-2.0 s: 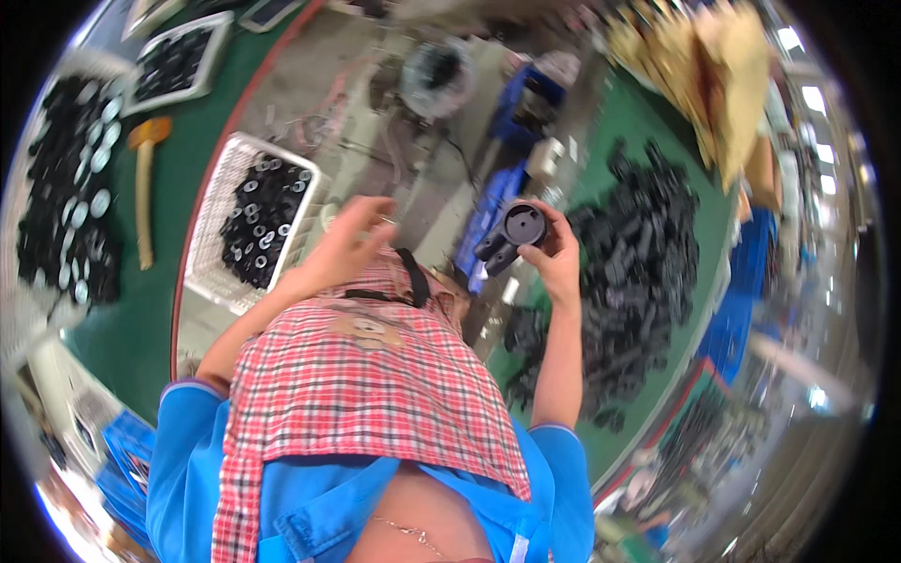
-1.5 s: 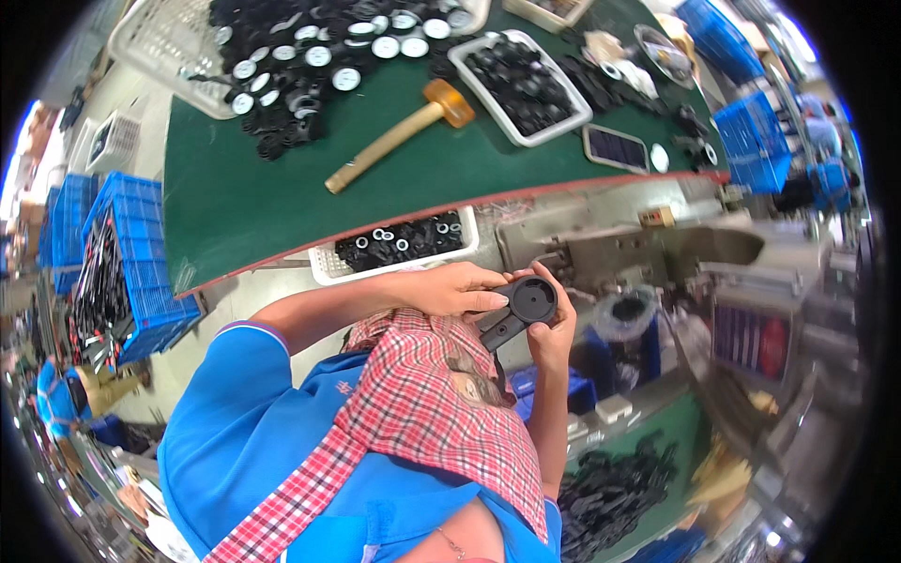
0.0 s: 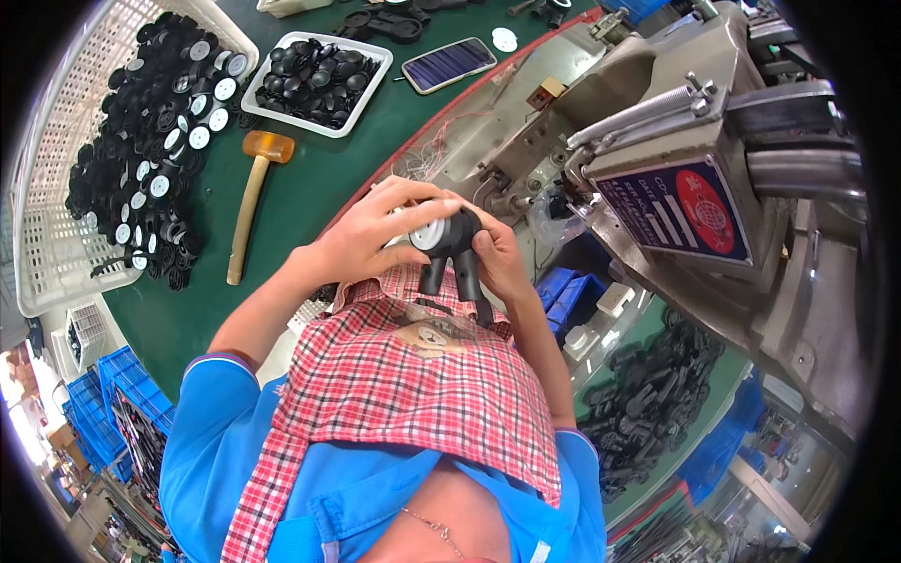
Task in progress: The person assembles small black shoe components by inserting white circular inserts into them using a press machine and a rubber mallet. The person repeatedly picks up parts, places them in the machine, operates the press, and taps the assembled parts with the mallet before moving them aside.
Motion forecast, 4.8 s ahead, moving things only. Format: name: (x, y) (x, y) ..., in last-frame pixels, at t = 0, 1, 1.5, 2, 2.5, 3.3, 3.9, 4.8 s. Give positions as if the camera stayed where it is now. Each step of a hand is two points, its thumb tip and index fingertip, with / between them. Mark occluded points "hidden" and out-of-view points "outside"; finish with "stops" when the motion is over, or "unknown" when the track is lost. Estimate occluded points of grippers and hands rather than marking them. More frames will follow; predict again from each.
black plastic joint housing: (466, 256) (530, 215) (529, 208) (527, 215) (450, 196) (305, 215) (305, 215) (321, 203)
black joint piece with white disc: (431, 235) (545, 196) (541, 192) (541, 199) (453, 172) (303, 198) stops
small round black cap: hidden hidden hidden hidden hidden hidden (288, 135) (304, 197)
left hand: (431, 256)/(453, 198) (538, 189)/(529, 177) (507, 202)/(486, 213) (509, 206)/(488, 219) (413, 185)/(419, 177) (317, 94)/(308, 102) (276, 134)/(283, 129) (301, 192)/(298, 205)
right hand: (467, 234)/(446, 195) (546, 205)/(542, 199) (535, 224)/(538, 215) (515, 255)/(510, 249) (546, 222)/(550, 220) (563, 203)/(569, 197) (543, 204)/(545, 201) (319, 218)/(307, 180)

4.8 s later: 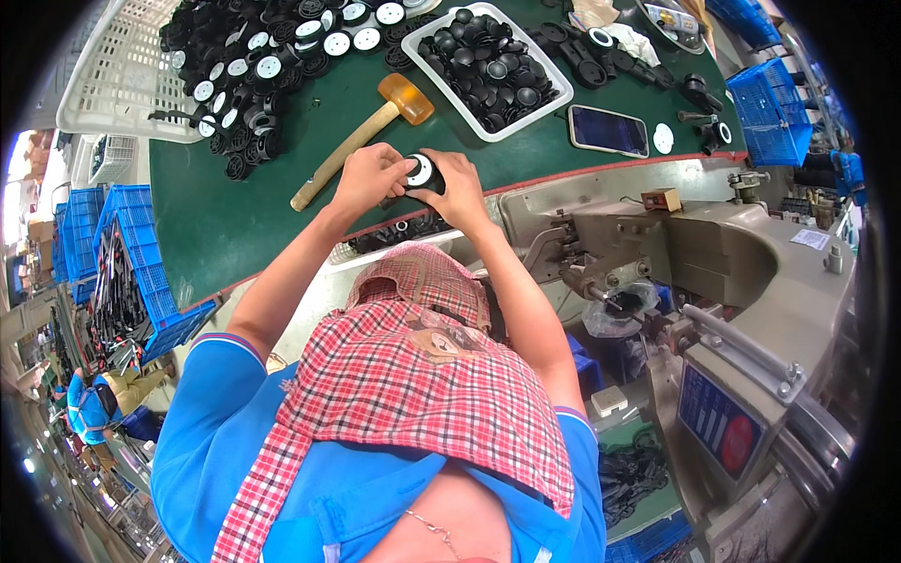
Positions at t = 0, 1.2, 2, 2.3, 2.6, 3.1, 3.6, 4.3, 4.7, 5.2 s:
black plastic joint housing: (427, 183) (421, 181) (422, 176) (450, 266) hidden hidden hidden hidden hidden hidden
black joint piece with white disc: (417, 170) (410, 167) (411, 163) (457, 252) hidden hidden hidden hidden hidden hidden
small round black cap: (414, 167) (418, 168) (420, 163) (466, 249) hidden hidden hidden hidden hidden hidden
black plastic joint housing: hidden hidden hidden hidden hidden hidden (545, 402) (495, 292) (516, 274) (537, 299)
black joint piece with white disc: hidden hidden hidden hidden hidden hidden hidden hidden (378, 48) (526, 289)
left hand: (414, 162)/(403, 170) (368, 145)/(354, 138) (369, 152)/(349, 151) (377, 140)/(361, 133) (370, 130)/(353, 123) (491, 278)/(505, 261) (520, 402)/(537, 384) (409, 82)/(398, 72) (397, 64)/(378, 37) (521, 298)/(562, 261)
right hand: (415, 194)/(425, 152) (417, 192)/(428, 153) (419, 192)/(433, 154) (454, 268)/(462, 248) (417, 277)/(424, 256) (535, 468)/(556, 458) (553, 395)/(546, 386) (558, 276)/(510, 258) (575, 268)/(532, 243) (576, 278)/(547, 251)

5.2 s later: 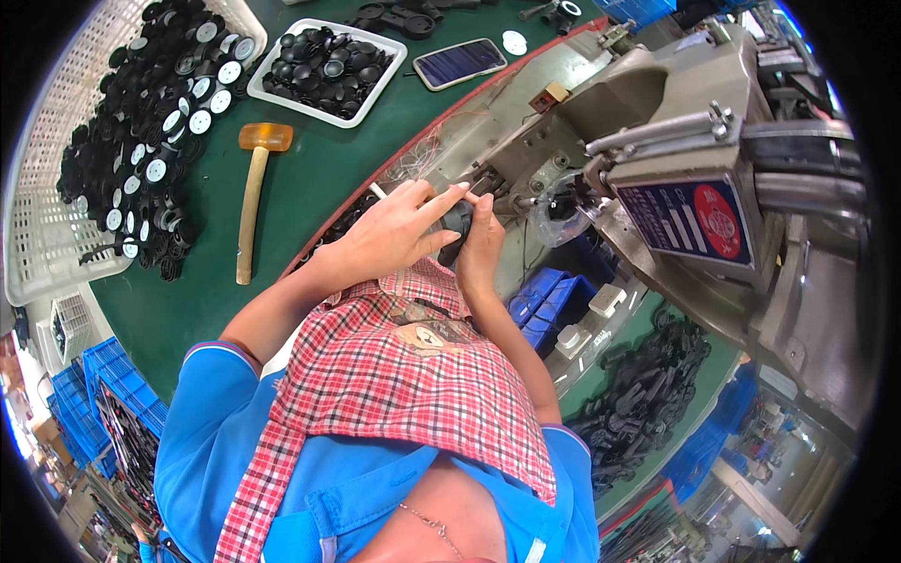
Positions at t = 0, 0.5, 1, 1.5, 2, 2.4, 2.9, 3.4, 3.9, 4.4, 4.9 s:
black plastic joint housing: (456, 229) (487, 250) (495, 259) (535, 216) (531, 208) (528, 212) (504, 205) (315, 204) (315, 204) (315, 204) (337, 185)
black joint piece with white disc: (439, 225) (473, 227) (500, 228) (555, 199) (548, 194) (545, 200) (522, 193) (318, 185) stops
small round black cap: hidden hidden hidden hidden hidden hidden hidden hidden (303, 93) (319, 177) (321, 181)
left hand: (446, 239)/(462, 185) (480, 240)/(500, 197) (509, 219)/(506, 180) (551, 167)/(547, 168) (515, 200)/(498, 206) (516, 202)/(496, 203) (478, 189)/(477, 185) (308, 127)/(301, 113) (314, 90)/(312, 82) (319, 179)/(316, 186) (322, 183)/(310, 195)
right hand: (489, 196)/(455, 190) (514, 201)/(470, 198) (541, 212)/(490, 190) (557, 205)/(549, 197) (558, 216)/(544, 208) (545, 236)/(531, 231) (553, 203)/(555, 202) (553, 203)/(557, 202) (557, 201)/(551, 196) (533, 210)/(541, 199) (341, 203)/(333, 158)

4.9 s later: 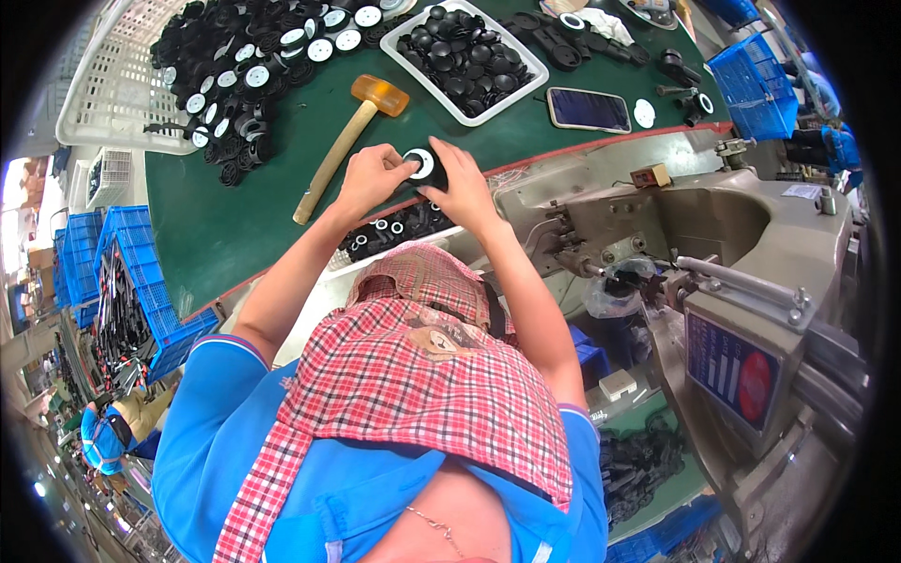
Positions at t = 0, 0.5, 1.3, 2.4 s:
orange-headed mallet with wooden handle: (346, 137) (346, 137) (365, 182) (350, 123)
left hand: (415, 165)/(398, 170) (414, 160)/(397, 175) (363, 187)/(350, 182) (361, 137)/(346, 120)
right hand: (425, 192)/(436, 147) (405, 181)/(419, 143) (409, 182)/(422, 144) (461, 265)/(472, 253)

